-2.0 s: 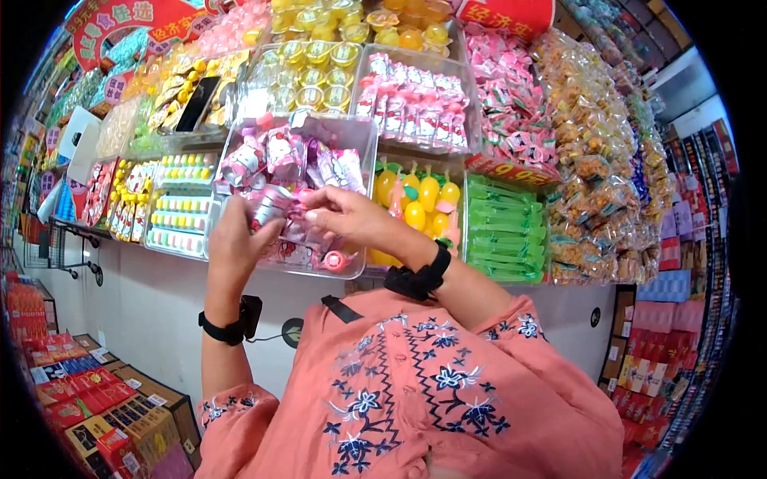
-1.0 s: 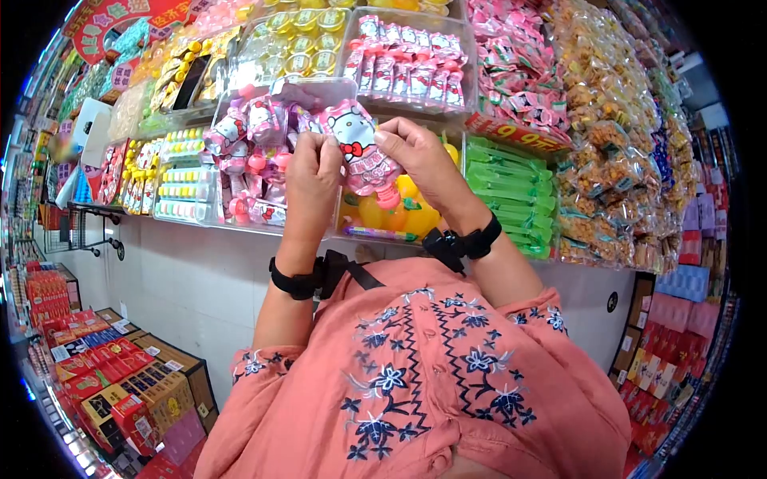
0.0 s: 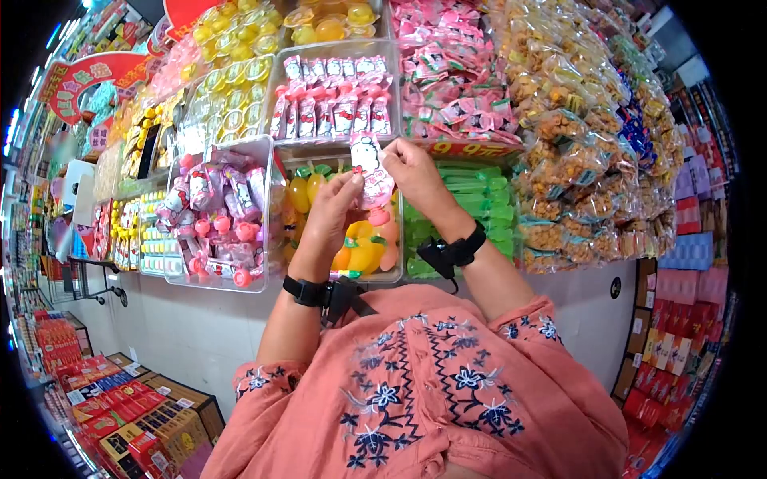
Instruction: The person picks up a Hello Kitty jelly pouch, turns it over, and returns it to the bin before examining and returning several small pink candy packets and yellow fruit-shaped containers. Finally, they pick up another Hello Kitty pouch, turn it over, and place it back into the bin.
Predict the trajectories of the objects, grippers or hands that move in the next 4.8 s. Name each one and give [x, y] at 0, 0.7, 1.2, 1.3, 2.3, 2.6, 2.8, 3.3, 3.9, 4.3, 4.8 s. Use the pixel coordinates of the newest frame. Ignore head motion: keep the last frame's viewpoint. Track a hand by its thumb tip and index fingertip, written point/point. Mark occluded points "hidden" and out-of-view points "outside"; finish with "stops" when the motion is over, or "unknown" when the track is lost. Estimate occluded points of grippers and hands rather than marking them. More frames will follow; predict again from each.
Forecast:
pink Hello Kitty jelly pouch: [372, 174] [386, 87] [386, 58] [385, 54] [382, 53] [382, 52] [380, 58] [379, 56] [382, 56] [377, 57] [373, 56]
left hand: [359, 176]/[366, 176] [377, 88]/[382, 94] [379, 69]/[375, 66] [382, 67]/[377, 62] [391, 75]/[387, 64] [392, 74]/[387, 69] [376, 64]/[369, 60] [363, 137]/[354, 128] [352, 178]/[346, 167] [351, 184]/[346, 176] [344, 197]/[340, 186]
right hand: [380, 156]/[386, 163] [396, 99]/[398, 92] [394, 69]/[396, 62] [394, 64]/[397, 58] [392, 62]/[397, 62] [393, 64]/[398, 61] [405, 58]/[403, 57] [376, 73]/[387, 63] [387, 52]/[391, 55] [372, 83]/[384, 71] [375, 81]/[377, 75]

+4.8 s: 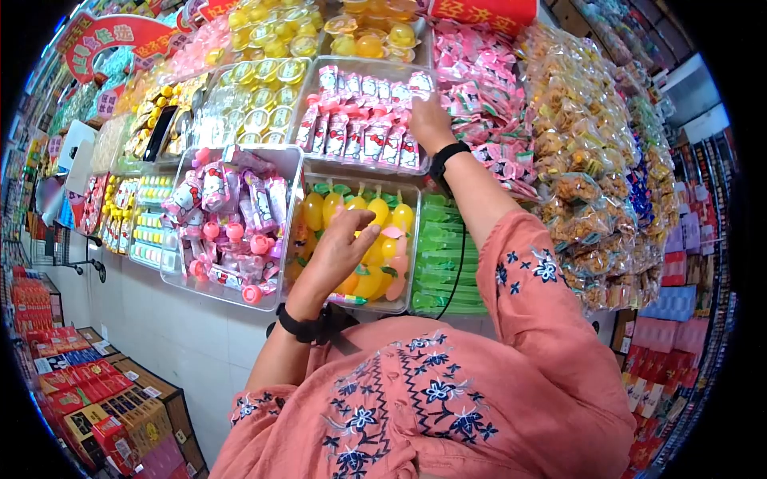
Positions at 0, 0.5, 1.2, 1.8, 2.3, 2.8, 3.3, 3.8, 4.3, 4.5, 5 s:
left hand: [375, 230]/[370, 216] [316, 247]/[323, 234] [265, 262]/[275, 247] [301, 269]/[307, 253] [310, 269]/[317, 257] [304, 271]/[310, 261] [310, 274]/[316, 261] [304, 277]/[309, 266] [273, 271]/[280, 256] [224, 250]/[234, 234] [238, 261]/[248, 248]
right hand: [413, 111]/[416, 105] [344, 197]/[347, 196] [401, 125]/[415, 113] [406, 119]/[417, 113] [408, 114]/[411, 114] [409, 115]/[413, 106] [413, 114]/[416, 110] [410, 113]/[417, 107] [410, 101]/[410, 98] [445, 95]/[439, 87] [417, 130]/[412, 115]

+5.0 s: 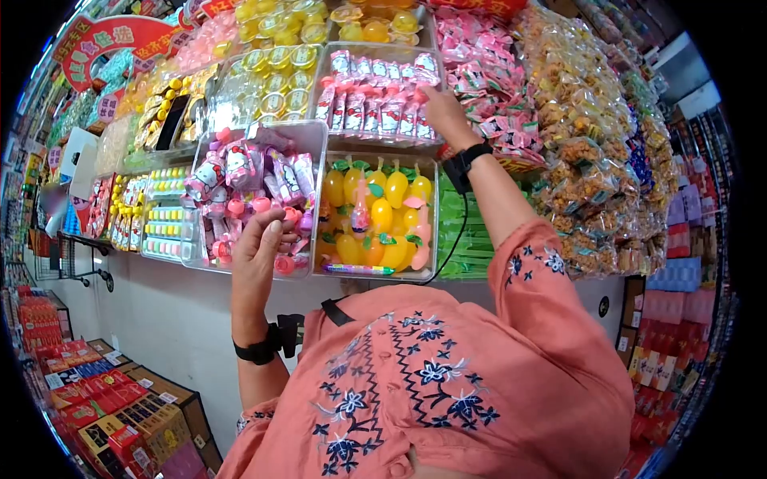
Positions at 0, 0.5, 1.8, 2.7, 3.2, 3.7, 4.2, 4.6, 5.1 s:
pink Hello Kitty jelly pouch: [207, 172] [207, 172] [207, 172] [207, 172] [207, 172] [207, 172] [208, 169] [182, 181] [264, 202]
left hand: [275, 224]/[283, 213] [276, 230]/[284, 221] [283, 229]/[291, 219] [280, 229]/[288, 219] [207, 219]/[216, 207] [208, 202]/[174, 181] [207, 191]/[190, 168] [173, 207]/[157, 187] [237, 231]/[231, 205]
right hand: [432, 104]/[425, 91] [425, 101]/[421, 91] [429, 88]/[428, 79] [431, 86]/[432, 83] [375, 88]/[367, 85] [282, 193]/[278, 191] [272, 203]/[272, 197] [259, 188]/[260, 183] [275, 182]/[277, 171]

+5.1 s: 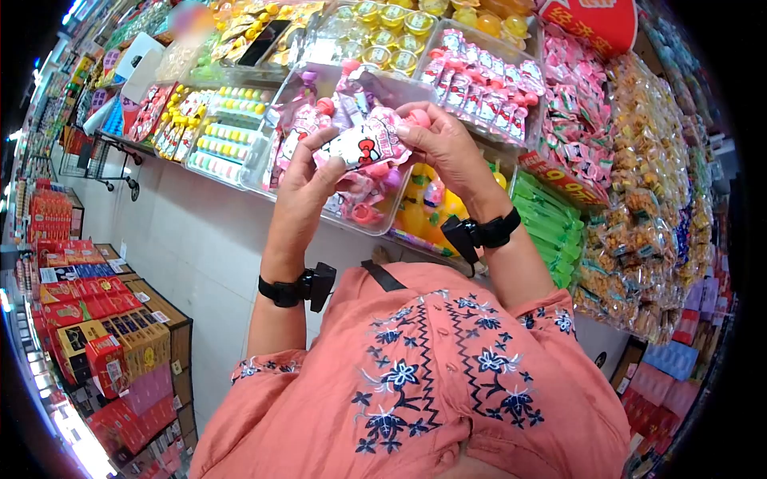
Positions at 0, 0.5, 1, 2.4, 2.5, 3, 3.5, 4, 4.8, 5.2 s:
pink Hello Kitty jelly pouch: [366, 143] [439, 144] [498, 160] [503, 158] [499, 160] [492, 164] [505, 160] [504, 161] [493, 161] [506, 159]
left hand: [342, 159]/[339, 132] [426, 146]/[414, 131] [502, 135]/[497, 128] [515, 151]/[515, 157] [509, 142]/[510, 148] [495, 135]/[495, 142] [523, 165]/[504, 139] [515, 162]/[501, 137] [490, 130]/[520, 151] [516, 131]/[530, 150]
right hand: [402, 124]/[398, 115] [490, 144]/[488, 135] [543, 160]/[538, 166] [533, 142]/[529, 148] [529, 145]/[524, 149] [525, 148]/[520, 154] [532, 147]/[529, 154] [533, 146]/[527, 150] [545, 136]/[532, 142] [547, 122]/[539, 130]

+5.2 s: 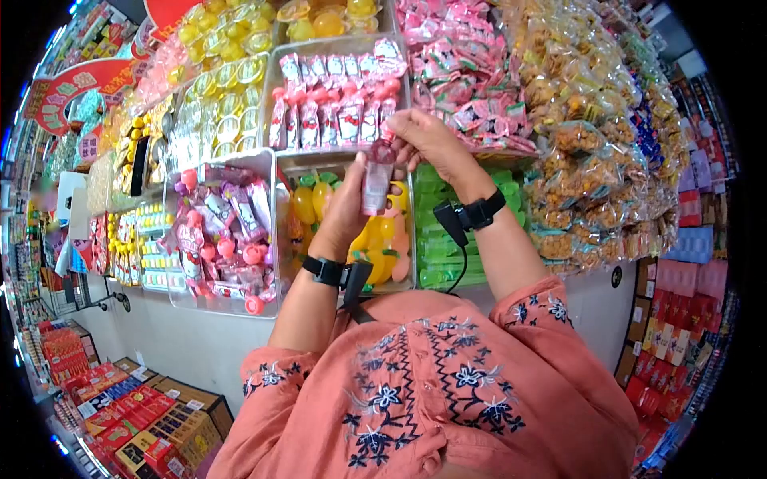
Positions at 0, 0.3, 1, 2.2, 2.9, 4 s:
pink Hello Kitty jelly pouch: [379, 175] [388, 115] [365, 53] [370, 56] hidden [366, 63]
left hand: [359, 153]/[393, 158] [360, 132]/[370, 127] [364, 58]/[366, 60] [372, 54]/[369, 50] [416, 72]/[406, 58] [204, 266]/[209, 249]
right hand: [391, 121]/[391, 132] [403, 94]/[402, 95] [379, 80]/[385, 71] [394, 72]/[390, 67] [389, 106]/[387, 87] [210, 223]/[215, 199]

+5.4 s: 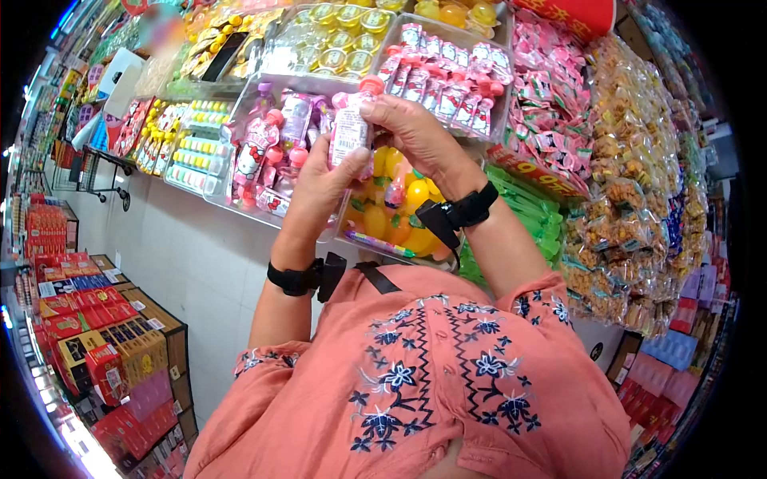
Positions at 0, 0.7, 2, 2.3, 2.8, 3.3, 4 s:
pink Hello Kitty jelly pouch: [351, 129] [437, 134] [459, 164] [459, 155] [449, 161] [452, 158] [478, 98]
left hand: [362, 145]/[358, 139] [439, 152]/[430, 140] [453, 144]/[462, 147] [460, 152]/[447, 131] [443, 131]/[468, 145] [432, 125]/[464, 145] [444, 99]/[453, 105]
right hand: [369, 105]/[354, 111] [469, 112]/[453, 109] [473, 137]/[466, 140] [475, 133]/[470, 138] [479, 123]/[468, 128] [466, 130]/[463, 138] [505, 105]/[508, 94]

